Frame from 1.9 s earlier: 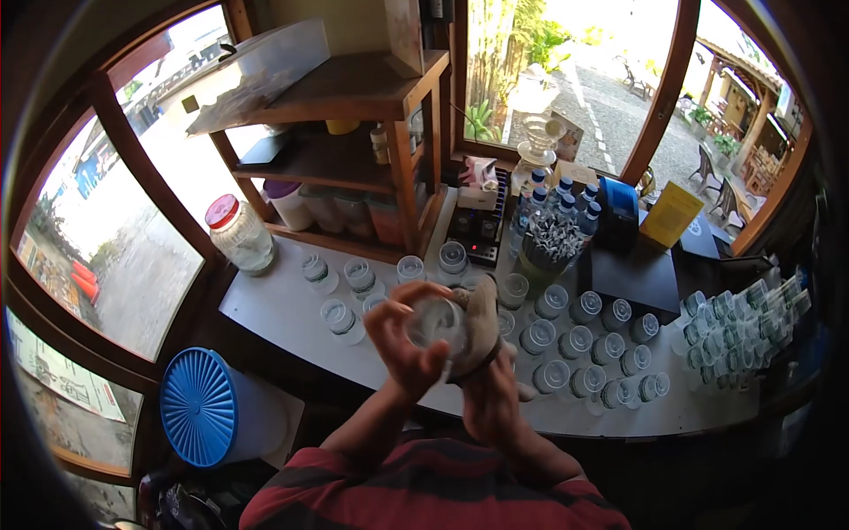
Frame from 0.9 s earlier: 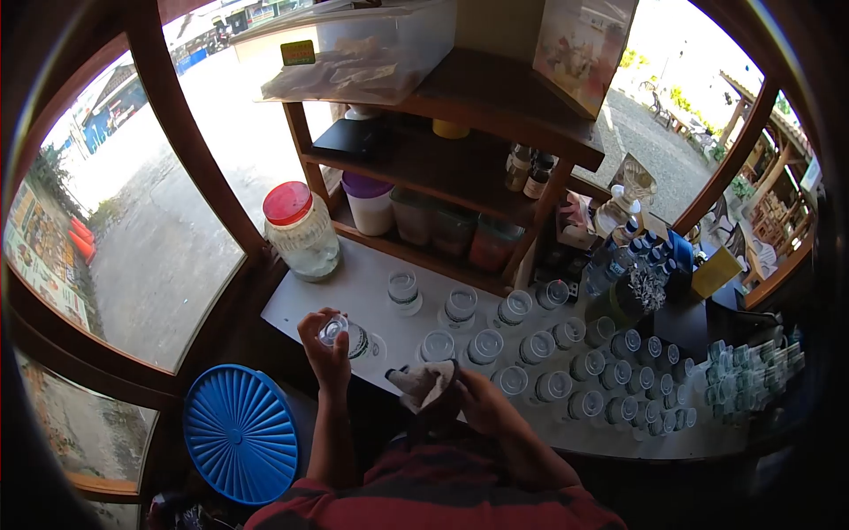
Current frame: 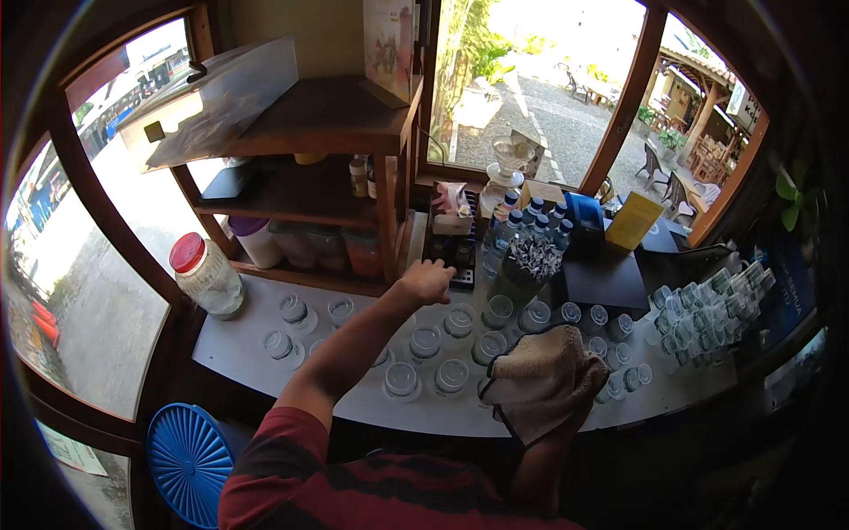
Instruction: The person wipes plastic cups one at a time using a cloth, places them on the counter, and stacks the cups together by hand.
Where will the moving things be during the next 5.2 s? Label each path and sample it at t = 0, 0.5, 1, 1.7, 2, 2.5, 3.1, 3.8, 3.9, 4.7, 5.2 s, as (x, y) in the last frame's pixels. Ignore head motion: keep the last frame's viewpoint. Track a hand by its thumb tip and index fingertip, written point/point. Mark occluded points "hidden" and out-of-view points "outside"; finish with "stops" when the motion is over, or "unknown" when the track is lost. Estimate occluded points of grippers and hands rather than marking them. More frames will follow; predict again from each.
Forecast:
gray-brown cloth: (544, 382) (592, 337) (370, 396) (336, 462) (304, 466) (330, 490) (391, 477) (548, 505) (531, 478) (380, 465) (278, 454)
clear plastic cup: (465, 298) (535, 323) (409, 403) (258, 463) (202, 469) (257, 487) (349, 498) (539, 509) (546, 509) (335, 455) (227, 420)
left hand: (444, 294)/(448, 270) (518, 352)/(531, 298) (380, 408)/(358, 395) (215, 474)/(219, 449) (192, 487)/(175, 475) (252, 503)/(224, 486) (335, 481)/(334, 469) (555, 505)/(557, 497) (561, 515)/(563, 504) (314, 440)/(310, 436) (190, 398)/(187, 390)
right hand: (589, 369)/(568, 351) (569, 366)/(561, 337) (413, 446)/(402, 399) (284, 449)/(265, 445) (255, 496)/(247, 485) (275, 484)/(269, 472) (390, 512)/(377, 488) (561, 528)/(561, 510) (552, 494)/(539, 486) (385, 507)/(372, 494) (235, 446)/(229, 428)

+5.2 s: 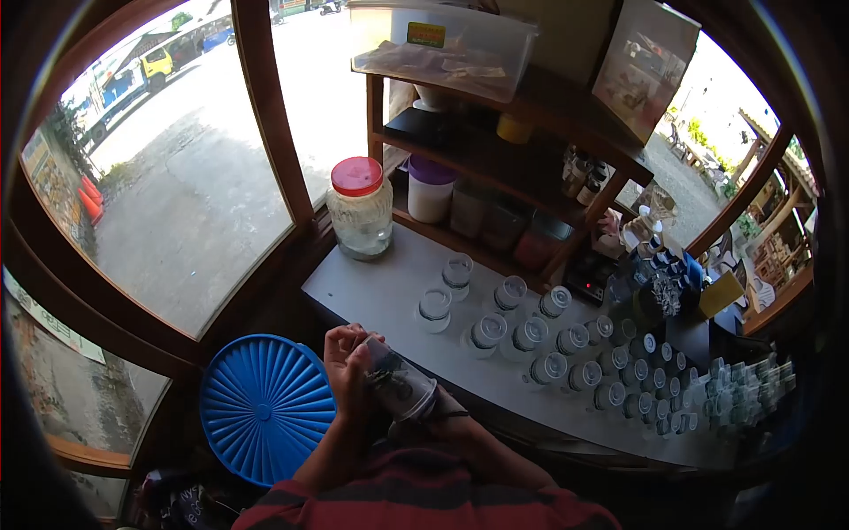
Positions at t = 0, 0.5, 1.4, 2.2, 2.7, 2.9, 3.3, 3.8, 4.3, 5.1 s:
gray-brown cloth: (418, 421) (373, 278) (353, 275) stops
clear plastic cup: (395, 379) (303, 353) (432, 313) (456, 328) (495, 324) (495, 333) (423, 325) (487, 296) (509, 312) (490, 312)
clear plastic cup: (456, 274) (456, 274) (462, 244) (444, 266) (578, 254) (573, 270) (478, 284) (473, 355) (478, 373) (540, 364)
left hand: (360, 347)/(351, 336) (277, 342)/(263, 332) (445, 324)/(419, 296) (482, 350)/(436, 308) (504, 342)/(483, 303) (499, 351)/(490, 314) (439, 334)/(414, 309) (496, 320)/(485, 273) (508, 332)/(514, 299) (500, 332)/(488, 302)
right hand: (406, 412)/(397, 390) (370, 280)/(372, 266) (453, 254)/(475, 213) (447, 277)/(464, 248) (596, 266)/(598, 253) (583, 281)/(610, 268) (487, 297)/(507, 265) (476, 369)/(507, 350) (484, 385)/(508, 378) (558, 386)/(596, 349)

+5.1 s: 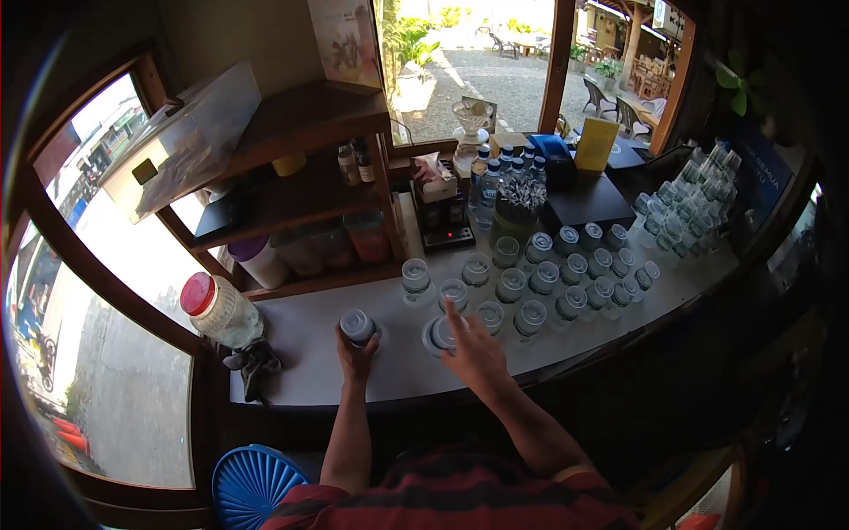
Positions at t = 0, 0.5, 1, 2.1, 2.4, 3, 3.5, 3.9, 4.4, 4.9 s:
clear plastic cup: (357, 327) (391, 266) (398, 269) (385, 300) (410, 287) (449, 306) (450, 273) (476, 251) (458, 308) (512, 245)
clear plastic cup: (442, 335) (443, 343) (397, 323) (495, 309) (483, 331) (513, 348) (538, 312) (538, 330) (626, 306) (566, 318)
left hand: (378, 338)/(351, 320) (410, 278)/(377, 250) (412, 287)/(398, 261) (398, 315)/(377, 288) (428, 307)/(402, 267) (459, 327)/(441, 293) (469, 291)/(443, 259) (488, 275)/(473, 246) (475, 318)/(451, 290) (529, 270)/(508, 241)
right hand: (448, 354)/(454, 300) (442, 364)/(449, 314) (395, 345)/(412, 309) (468, 326)/(525, 310) (463, 346)/(506, 326) (505, 358)/(543, 347) (516, 330)/(566, 310) (519, 342)/(566, 326) (607, 312)/(650, 315) (547, 332)/(591, 311)

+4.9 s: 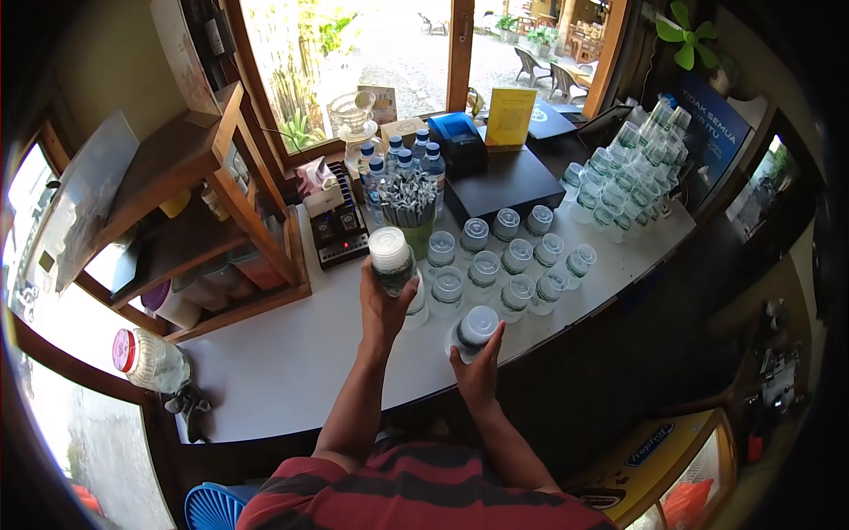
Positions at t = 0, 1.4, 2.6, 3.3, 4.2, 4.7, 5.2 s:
clear plastic cup: (391, 261) (403, 269) (378, 344) (307, 267) (337, 279) (311, 313) (314, 313)
clear plastic cup: (474, 333) (458, 322) (458, 331) (441, 314) (436, 303) (442, 318) (452, 337)
clear plastic cup: (440, 250) (440, 250) (379, 298) (309, 259) (309, 259) (309, 259) (356, 301)
left hand: (416, 286)/(384, 258) (413, 289)/(391, 254) (387, 366)/(373, 326) (322, 281)/(293, 250) (350, 298)/(330, 269) (320, 330)/(293, 299) (372, 309)/(382, 285)
right hand: (453, 350)/(503, 322) (450, 335)/(499, 314) (454, 336)/(486, 329) (431, 319)/(471, 315) (425, 304)/(469, 305) (436, 320)/(465, 315) (452, 340)/(479, 329)

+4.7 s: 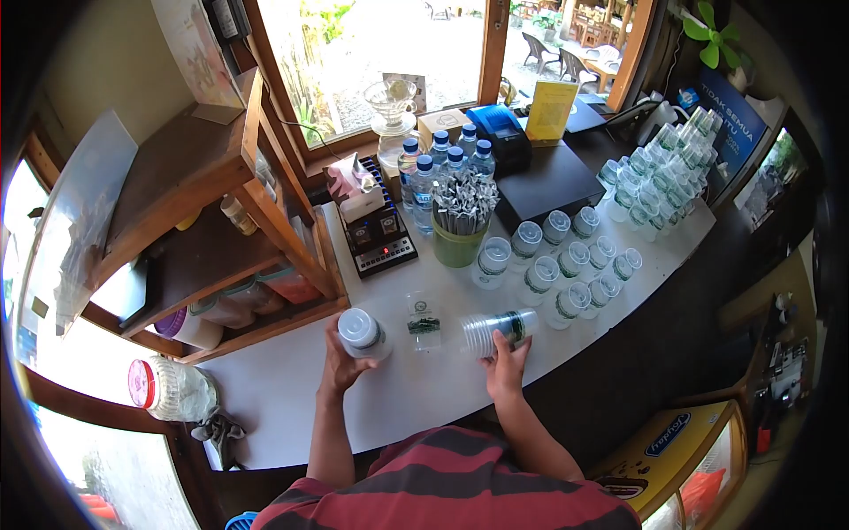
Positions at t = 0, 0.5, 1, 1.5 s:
clear plastic cup: (500, 330) (513, 350) (510, 346) (477, 365)
clear plastic cup: (423, 322) (428, 328) (469, 371) hidden
left hand: (376, 355)/(340, 321) (426, 324)/(436, 297) (462, 368)/(459, 352) (415, 387)/(350, 368)
right hand: (497, 334)/(522, 324) (516, 355)/(537, 339) (510, 353)/(537, 344) (505, 360)/(483, 352)

